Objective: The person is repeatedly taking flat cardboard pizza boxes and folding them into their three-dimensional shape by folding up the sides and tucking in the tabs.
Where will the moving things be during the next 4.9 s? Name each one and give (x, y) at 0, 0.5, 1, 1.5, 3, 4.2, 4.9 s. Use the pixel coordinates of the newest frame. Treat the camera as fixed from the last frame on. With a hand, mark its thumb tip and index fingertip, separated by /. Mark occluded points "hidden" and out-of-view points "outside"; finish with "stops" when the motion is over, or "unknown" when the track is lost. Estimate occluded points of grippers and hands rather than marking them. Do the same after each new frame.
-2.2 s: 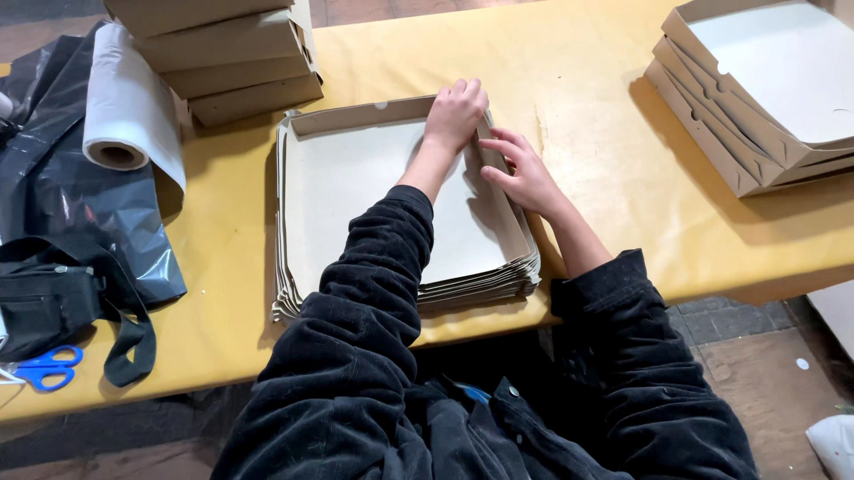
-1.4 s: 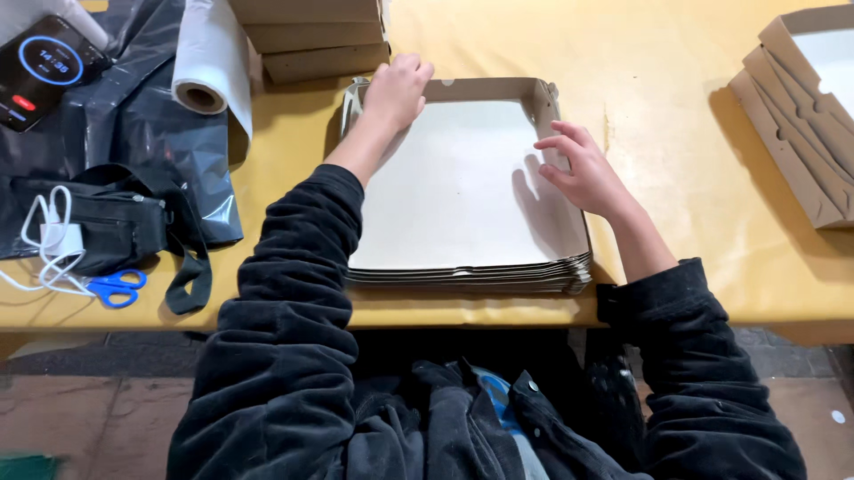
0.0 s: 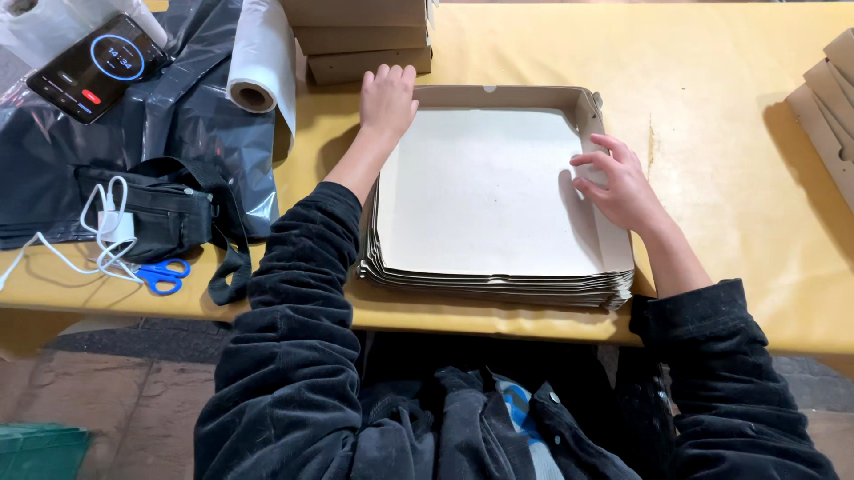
brown cardboard pizza box tray with white inside: (845, 53) (845, 53) (845, 53) outside hidden (506, 199) (497, 196)
left hand: (414, 100)/(406, 87) (406, 125)/(399, 109) (449, 171)/(441, 152) (511, 322)/(536, 273) (524, 325)/(553, 283) (543, 315)/(550, 296) (588, 258)/(574, 257)
right hand: (576, 181)/(573, 167) (574, 178)/(590, 144) (627, 188)/(631, 154) outside unknown

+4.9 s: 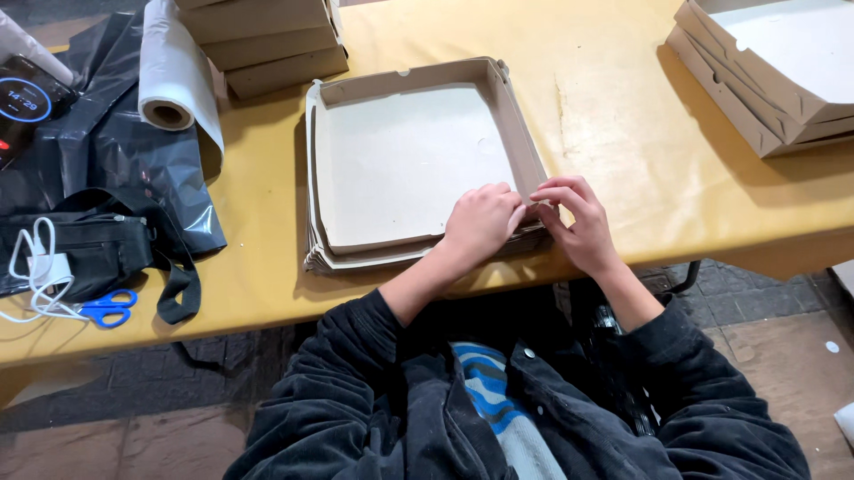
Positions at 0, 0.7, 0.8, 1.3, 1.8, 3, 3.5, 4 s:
brown cardboard pizza box tray with white inside: (420, 160) (406, 159) (404, 161) (403, 165) (408, 165) (419, 162) stops
left hand: (525, 209)/(514, 212) (446, 214)/(437, 212) (412, 208)/(406, 211) (331, 233)/(329, 233) (337, 227)/(329, 226) (332, 93)/(333, 89) (332, 90)/(335, 88) (361, 77)/(342, 64)
right hand: (537, 203)/(534, 192) (535, 198)/(512, 203) (508, 207)/(485, 215) (377, 252)/(367, 238) (374, 262)/(364, 248) (383, 278)/(370, 268) (386, 280)/(373, 268) (417, 263)/(403, 250)

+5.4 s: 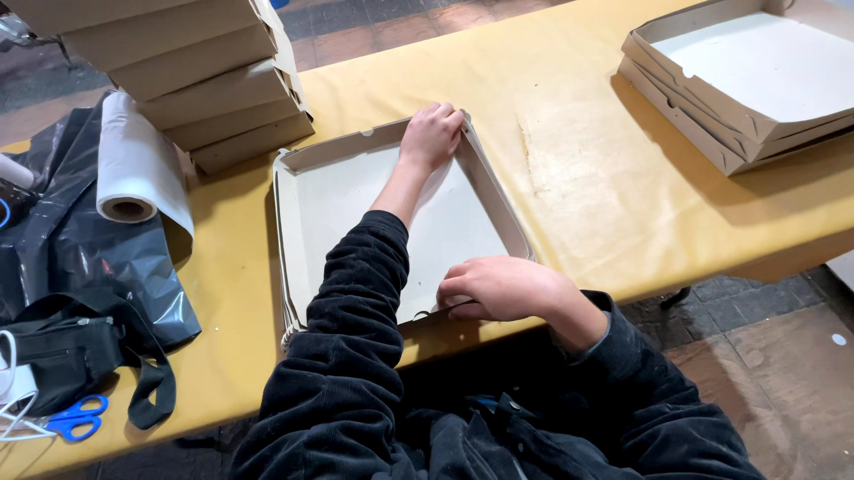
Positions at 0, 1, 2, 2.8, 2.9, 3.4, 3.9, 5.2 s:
brown cardboard pizza box tray with white inside: (761, 64) (761, 64) (761, 64) (761, 64) (761, 64) (823, 59) (726, 35) (361, 268)
left hand: (459, 132)/(456, 126) (451, 129)/(450, 126) (454, 150)/(440, 115) (470, 160)/(460, 132) (471, 158)/(463, 137) (531, 246)/(543, 213) (464, 315)/(462, 302) (297, 322)/(312, 319)
right hand: (447, 319)/(450, 304) (447, 317)/(450, 303) (487, 280)/(485, 280) (571, 227)/(567, 210) (637, 176)/(645, 155) (761, 123)/(776, 117) (702, 116)/(716, 114) (510, 267)/(516, 267)

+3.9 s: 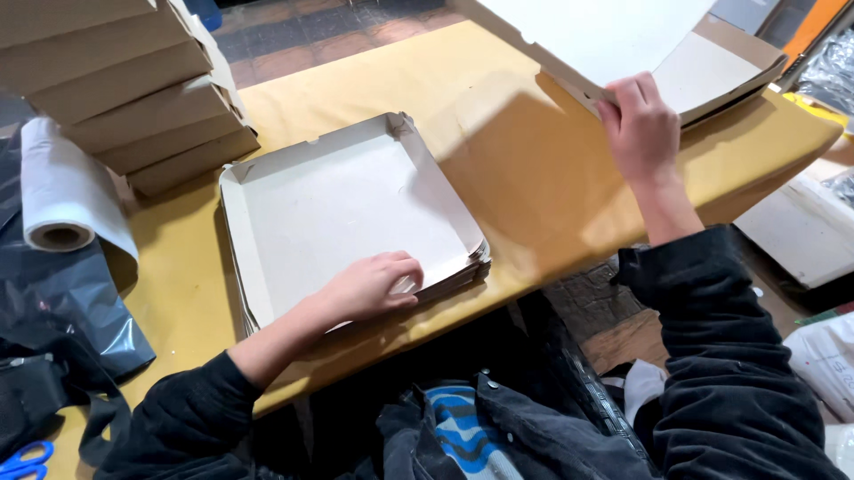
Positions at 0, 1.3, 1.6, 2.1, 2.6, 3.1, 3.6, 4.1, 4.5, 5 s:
brown cardboard pizza box tray with white inside: (600, 27) (305, 256) (311, 253) (321, 245) (329, 239) (332, 236) (332, 235) (332, 230) (350, 219) (350, 210)
left hand: (417, 302)/(414, 290) (250, 329)/(265, 325) (262, 320)/(281, 319) (265, 318)/(276, 310) (336, 287)/(337, 284) (451, 251)/(450, 250) (455, 246)/(454, 238) (417, 199)/(408, 193) (384, 134)/(393, 119) (398, 126)/(397, 124)
right hand: (601, 100)/(611, 97) (454, 251)/(461, 251) (452, 253)/(458, 255) (462, 241)/(456, 238) (462, 240)/(457, 216) (457, 243)/(455, 215) (457, 241)/(455, 215) (454, 214)/(447, 193) (423, 174)/(421, 156) (426, 176)/(418, 160)

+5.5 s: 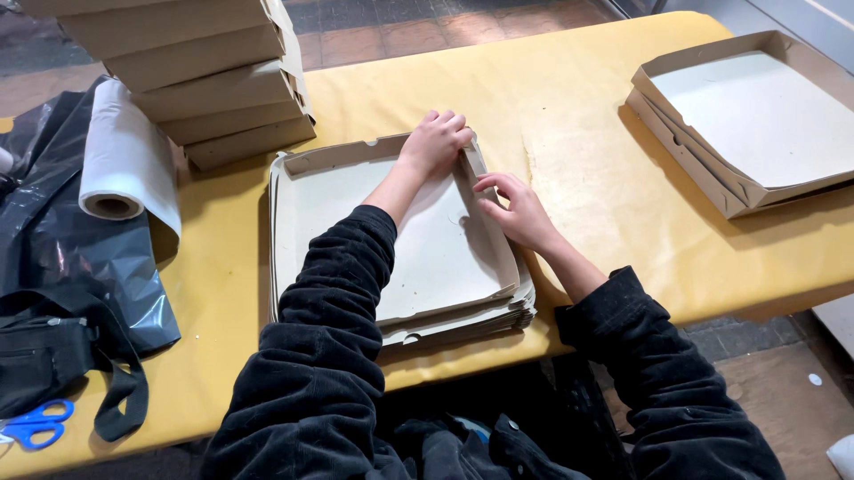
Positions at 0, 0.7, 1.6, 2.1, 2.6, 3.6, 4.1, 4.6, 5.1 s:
brown cardboard pizza box tray with white inside: (398, 233) (395, 242) (392, 239) (393, 240) (394, 240) (380, 272) (372, 277) (370, 284) (370, 286)
left hand: (458, 142)/(462, 138) (359, 154)/(357, 146) (296, 161)/(303, 162) (309, 178)/(293, 164) (303, 201)/(288, 185) (307, 334)/(306, 331) (295, 333)/(293, 341) (283, 338)/(287, 350) (301, 374)/(308, 321)
right hand: (480, 202)/(475, 188) (480, 204)/(474, 196) (452, 208)/(449, 204) (460, 210)/(458, 201) (465, 217)/(467, 193) (483, 294)/(487, 251) (484, 297)/(484, 252) (484, 298)/(483, 255) (483, 320)/(479, 263)

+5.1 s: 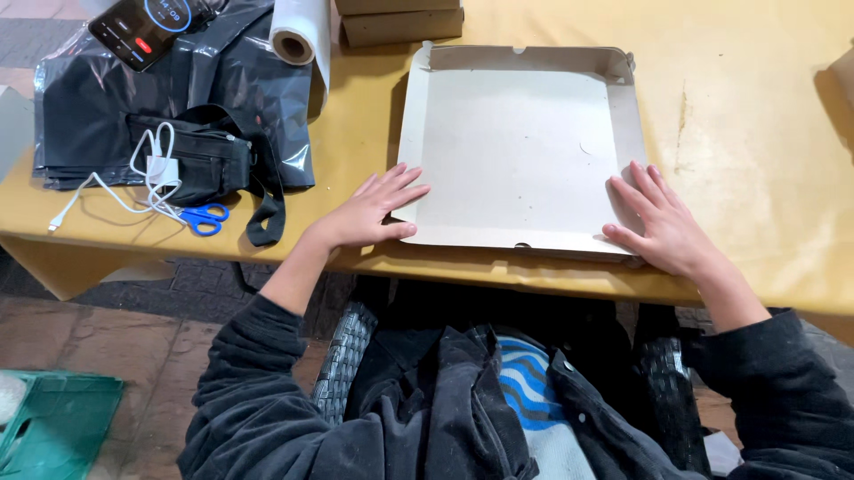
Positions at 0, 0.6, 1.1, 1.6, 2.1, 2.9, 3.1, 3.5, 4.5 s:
stack of folded cardboard pizza box trays: (845, 77) (845, 77) (845, 77) (845, 77) (845, 77) (845, 77) (845, 77) outside outside
left hand: (416, 230)/(429, 188) (415, 193)/(425, 172) (457, 113)/(459, 78) (465, 98)/(455, 67) (465, 97)/(455, 66) (505, 144)/(510, 120) (541, 209)/(556, 186) (555, 255)/(581, 232) (558, 266)/(594, 242)
right hand: (603, 229)/(612, 177) (610, 219)/(614, 173) (597, 113)/(602, 81) (570, 90)/(580, 67) (573, 90)/(580, 66) (666, 143)/(678, 103) (815, 144)/(837, 124) outside (737, 205)/(727, 208)

